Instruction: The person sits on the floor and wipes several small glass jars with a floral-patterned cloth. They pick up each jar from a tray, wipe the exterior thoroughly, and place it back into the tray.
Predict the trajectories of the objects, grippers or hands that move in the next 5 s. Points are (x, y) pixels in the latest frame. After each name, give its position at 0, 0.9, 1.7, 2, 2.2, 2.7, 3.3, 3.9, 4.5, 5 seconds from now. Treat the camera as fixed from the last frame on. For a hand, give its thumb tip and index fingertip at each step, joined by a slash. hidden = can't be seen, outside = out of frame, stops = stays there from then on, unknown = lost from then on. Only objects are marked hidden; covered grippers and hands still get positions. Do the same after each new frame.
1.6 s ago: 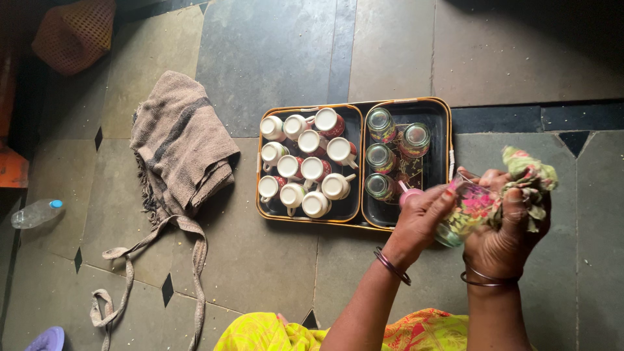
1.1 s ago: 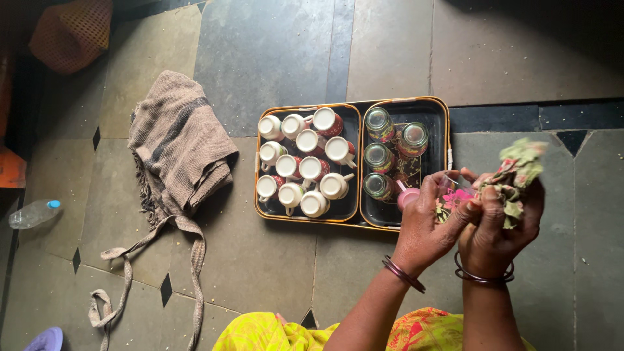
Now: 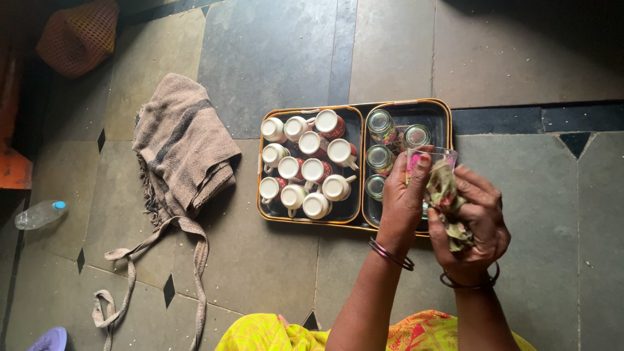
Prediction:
flower-printed drinking glass: (429, 174) (430, 179) (452, 206) (449, 199) (437, 193) (419, 177) (414, 175) (431, 191) (404, 167) (439, 183)
green floral wiping cloth: (447, 203) (436, 184) (484, 201) (479, 179) (464, 169) (433, 182) (422, 182) (464, 174) (414, 182) (461, 172)
left hand: (424, 158)/(432, 152) (407, 155)/(412, 139) (428, 171)/(460, 172) (471, 193)/(439, 158) (441, 172)/(430, 151) (393, 153)/(418, 136) (387, 151)/(414, 137) (397, 167)/(423, 150) (376, 151)/(387, 126) (434, 187)/(407, 150)
right hand: (435, 210)/(447, 204) (452, 210)/(453, 175) (484, 199)/(492, 183) (476, 194)/(478, 180) (459, 189)/(464, 169) (432, 197)/(430, 177) (423, 198)/(424, 180) (457, 195)/(465, 174) (416, 204)/(414, 186) (482, 181)/(465, 162)

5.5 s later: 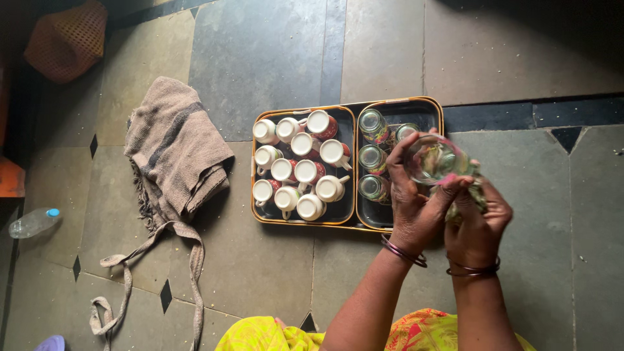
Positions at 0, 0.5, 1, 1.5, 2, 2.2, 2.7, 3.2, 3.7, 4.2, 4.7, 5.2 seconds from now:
flower-printed drinking glass: (437, 163) (445, 173) (443, 176) (431, 178) (434, 205) (429, 197) (413, 194) (426, 188) (400, 194) (390, 197) (385, 188) (394, 194)
green floral wiping cloth: (467, 198) (464, 213) (469, 210) (495, 194) (473, 188) (463, 186) (439, 212) (440, 203) (402, 216) (390, 212) (401, 204) (399, 204)
left hand: (467, 181)/(416, 138) (478, 190)/(425, 148) (465, 190)/(424, 151) (435, 186)/(422, 150) (447, 225)/(456, 174) (440, 209)/(443, 164) (419, 220)/(438, 173) (434, 187)/(432, 162) (405, 141)/(392, 160) (381, 153)/(385, 175) (368, 147)/(383, 166) (369, 136)/(370, 161)
right hand: (460, 186)/(459, 178) (489, 196)/(467, 194) (496, 179)/(466, 170) (513, 188)/(531, 174) (452, 199)/(484, 196) (440, 193)/(457, 189) (411, 226)/(420, 202) (465, 191)/(437, 178) (382, 235)/(389, 196) (400, 238)/(383, 198) (397, 214)/(413, 194) (398, 227)/(395, 198)

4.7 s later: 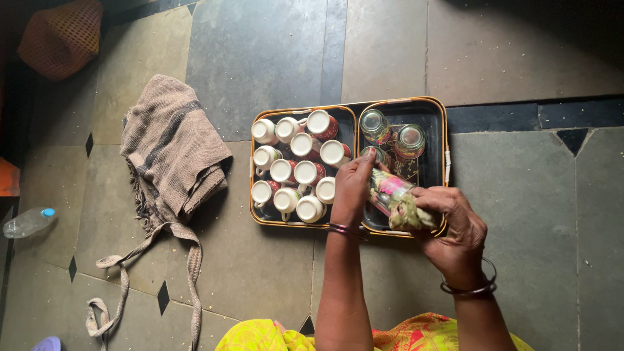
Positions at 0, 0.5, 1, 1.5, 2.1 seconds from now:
flower-printed drinking glass: (389, 193) (398, 199) (422, 183) (405, 193) (392, 200)
green floral wiping cloth: (407, 210) (403, 209) (439, 193) (412, 201) (398, 206)
left hand: (372, 150)/(386, 169) (374, 140)/(374, 165) (434, 159)/(418, 157) (384, 140)/(392, 159) (367, 153)/(379, 173)
right hand: (401, 221)/(419, 200) (402, 233)/(399, 204) (433, 204)/(432, 181) (403, 225)/(409, 192) (414, 221)/(405, 204)

